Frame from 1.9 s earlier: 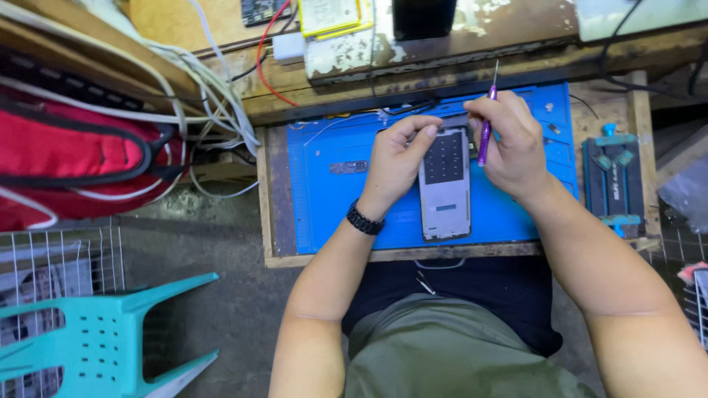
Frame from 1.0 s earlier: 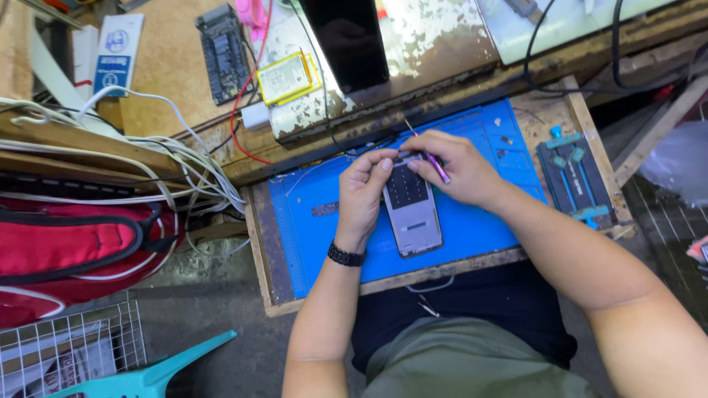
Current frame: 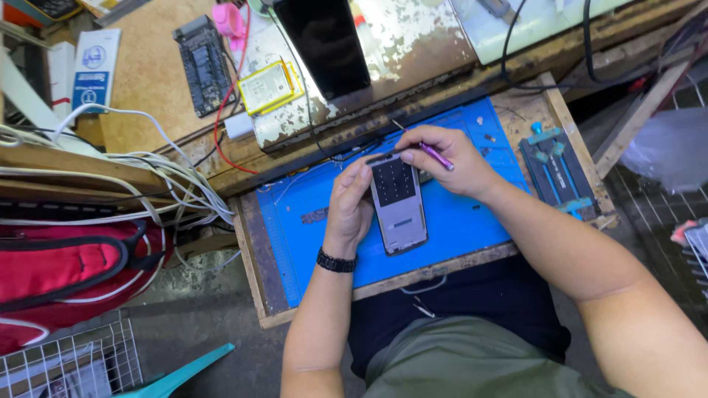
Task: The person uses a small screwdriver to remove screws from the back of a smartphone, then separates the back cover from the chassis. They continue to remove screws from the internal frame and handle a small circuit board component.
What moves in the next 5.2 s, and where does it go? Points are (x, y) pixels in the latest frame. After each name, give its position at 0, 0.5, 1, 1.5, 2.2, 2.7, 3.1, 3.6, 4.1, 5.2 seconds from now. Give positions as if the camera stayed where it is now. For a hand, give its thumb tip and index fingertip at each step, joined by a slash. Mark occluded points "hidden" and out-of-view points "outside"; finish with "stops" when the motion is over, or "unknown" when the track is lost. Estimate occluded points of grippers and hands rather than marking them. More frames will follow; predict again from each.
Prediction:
silver phone chassis with black dotted pad: (397, 203) (401, 203) (390, 201) (372, 191) (382, 202) (384, 206) stops
small purple screwdriver: (428, 150) (431, 148) (429, 154) (438, 142) (419, 174) (408, 184) stops
left hand: (367, 168)/(384, 157) (371, 180)/(385, 154) (369, 179)/(389, 155) (328, 161)/(375, 142) (341, 163)/(377, 153) (347, 166)/(379, 157) (352, 167)/(378, 158) stops
right hand: (404, 156)/(400, 149) (404, 157)/(403, 146) (402, 160)/(403, 149) (415, 141)/(411, 108) (403, 174)/(401, 155) (397, 188)/(391, 170) (394, 184)/(389, 168) (395, 182)/(390, 166) (390, 180)/(390, 160) (393, 186)/(390, 167)

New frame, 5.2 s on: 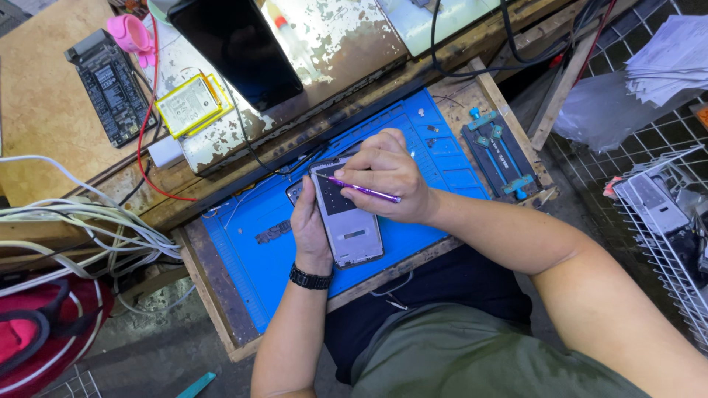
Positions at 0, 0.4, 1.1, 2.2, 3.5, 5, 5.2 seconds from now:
silver phone chassis with black dotted pad: (346, 214) (348, 212) (345, 213) (347, 208) (335, 200) (309, 195) (307, 197)
small purple screwdriver: (360, 189) (358, 189) (356, 194) (355, 191) (349, 212) (347, 241) (354, 234)
left hand: (302, 180)/(333, 169) (299, 175)/(338, 165) (298, 174)/(333, 164) (303, 171)/(333, 161) (288, 164)/(327, 152) (251, 171)/(301, 141) (249, 172)/(300, 144)
right hand: (346, 196)/(340, 178) (342, 197)/(336, 179) (342, 197)/(333, 182) (339, 189)/(334, 174) (338, 218)/(328, 206) (340, 252)/(326, 243) (344, 245)/(335, 238)

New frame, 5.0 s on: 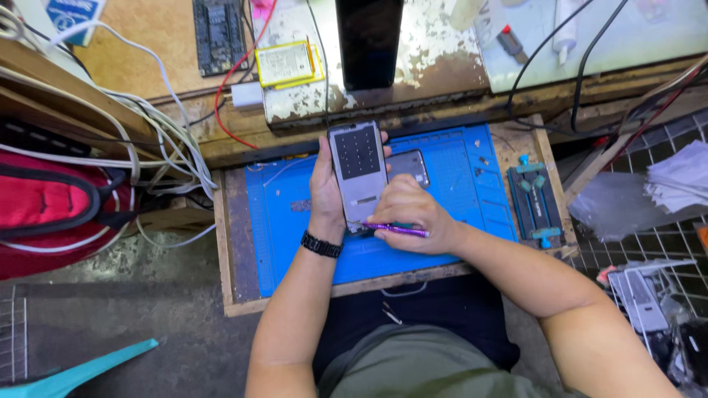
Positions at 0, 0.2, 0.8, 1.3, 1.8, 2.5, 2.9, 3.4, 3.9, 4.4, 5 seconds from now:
silver phone chassis with black dotted pad: (360, 178) (360, 178) (369, 181) (370, 184) (374, 189) (387, 202) (393, 210) (395, 222) (402, 159) (371, 166) (352, 158)
small purple screwdriver: (389, 228) (400, 223) (445, 155) (440, 164) (439, 172) (437, 163) (443, 157) (428, 173) (480, 143) (441, 164) (458, 154)
left hand: (317, 137)/(370, 127) (318, 137)/(374, 128) (327, 138)/(383, 133) (328, 141)/(381, 132) (338, 142)/(390, 140) (362, 145)/(412, 156) (383, 160)/(419, 164) (393, 172)/(423, 186) (332, 161)/(399, 142) (399, 183)/(398, 145) (384, 169)/(382, 134)
right hand: (378, 236)/(371, 223) (385, 231)/(381, 221) (423, 159)/(428, 130) (422, 161)/(420, 133) (422, 169)/(427, 157) (419, 165)/(422, 152) (425, 160)/(420, 148) (410, 175)/(406, 166) (458, 133)/(458, 124) (421, 157)/(420, 145) (441, 153)/(443, 137)

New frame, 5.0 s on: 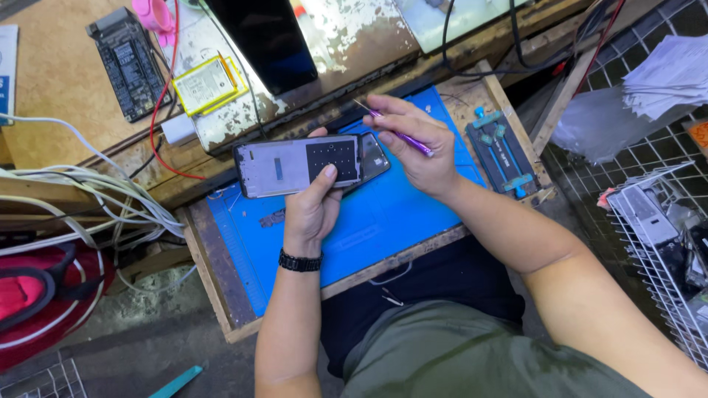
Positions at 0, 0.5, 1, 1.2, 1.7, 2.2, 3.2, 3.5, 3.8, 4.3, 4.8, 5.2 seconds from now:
silver phone chassis with black dotted pad: (299, 166) (294, 167) (295, 167) (297, 168) (298, 167) (306, 170) (332, 171) (338, 172) (340, 172) (343, 172) (351, 177) (349, 173)
small purple screwdriver: (399, 134) (396, 142) (390, 146) (392, 150) (392, 147) (388, 153) (383, 156) (383, 158) (381, 158) (385, 160) (385, 162) (390, 157)
left hand: (332, 168)/(324, 132) (329, 166)/(317, 130) (325, 169)/(314, 135) (327, 168)/(312, 132) (328, 168)/(308, 130) (335, 173)/(320, 136) (364, 180)/(355, 145) (371, 185)/(362, 155) (373, 187)/(367, 158) (375, 188)/(370, 158) (383, 195)/(376, 163) (380, 195)/(354, 138)
right hand: (383, 136)/(378, 121) (376, 143)/(373, 128) (371, 147)/(371, 136) (371, 150)/(373, 139) (371, 148)/(372, 137) (365, 155)/(364, 145) (363, 159)/(360, 147) (361, 161)/(360, 149) (359, 162)/(356, 148) (362, 161)/(361, 149) (362, 160)/(360, 146) (367, 156)/(365, 142)

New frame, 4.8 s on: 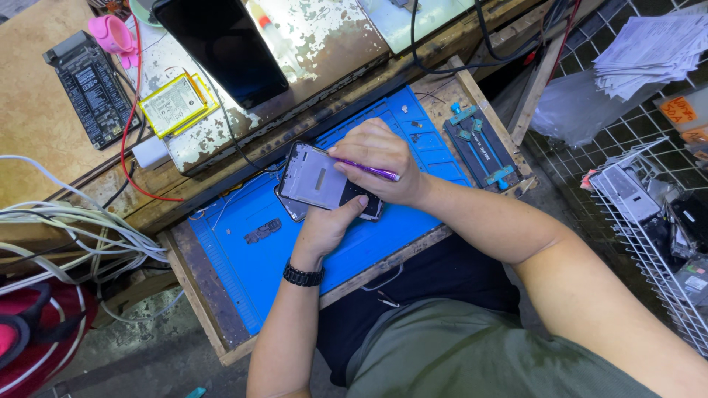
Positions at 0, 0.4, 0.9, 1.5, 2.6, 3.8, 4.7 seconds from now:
silver phone chassis with black dotted pad: (331, 182) (327, 179) (322, 179) (328, 179) (344, 186) (332, 203) (310, 203)
small purple screwdriver: (361, 167) (364, 161) (358, 166) (356, 165) (360, 161) (381, 138) (369, 144)
left hand: (364, 198)/(355, 167) (360, 200)/(330, 143) (356, 197)/(325, 138) (361, 196)/(347, 155) (370, 208)/(363, 171) (341, 207)/(349, 156) (266, 172)/(308, 135)
right hand: (337, 166)/(333, 153) (342, 163)/(338, 149) (338, 167)/(334, 156) (336, 164)/(332, 153) (338, 159)/(335, 146) (355, 145)/(347, 136) (350, 150)/(340, 137)

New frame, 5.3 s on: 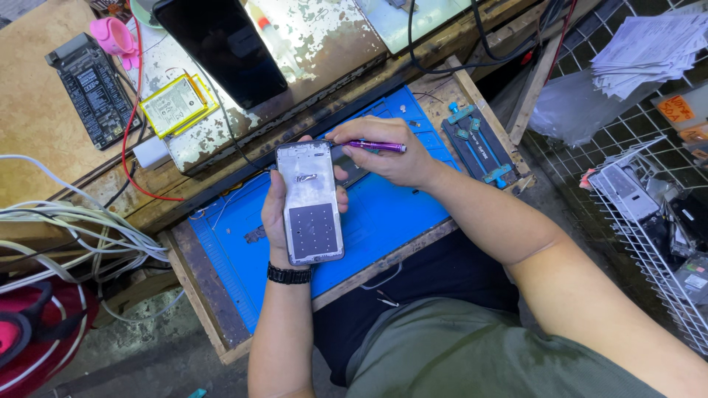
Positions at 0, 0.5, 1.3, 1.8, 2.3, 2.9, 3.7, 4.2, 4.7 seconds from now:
silver phone chassis with black dotted pad: (310, 202) (315, 204) (334, 206) stops
small purple screwdriver: (366, 144) (365, 147) (361, 151) (366, 150) (359, 160) (360, 164) (363, 166) (368, 159) (368, 158)
left hand: (268, 170)/(309, 136) (275, 172)/(318, 139) (298, 171)/(355, 164) (293, 168)/(358, 169) (297, 168)/(342, 143) (295, 168)/(339, 139) (296, 167)/(355, 158) (291, 168)/(340, 140) (293, 165)/(356, 160)
right hand: (347, 151)/(337, 140) (347, 154)/(339, 144) (342, 159)/(335, 145) (343, 161)/(338, 149) (341, 168)/(334, 156) (340, 170)/(333, 158) (340, 170)/(334, 156) (345, 165)/(339, 151) (343, 165)/(341, 153)

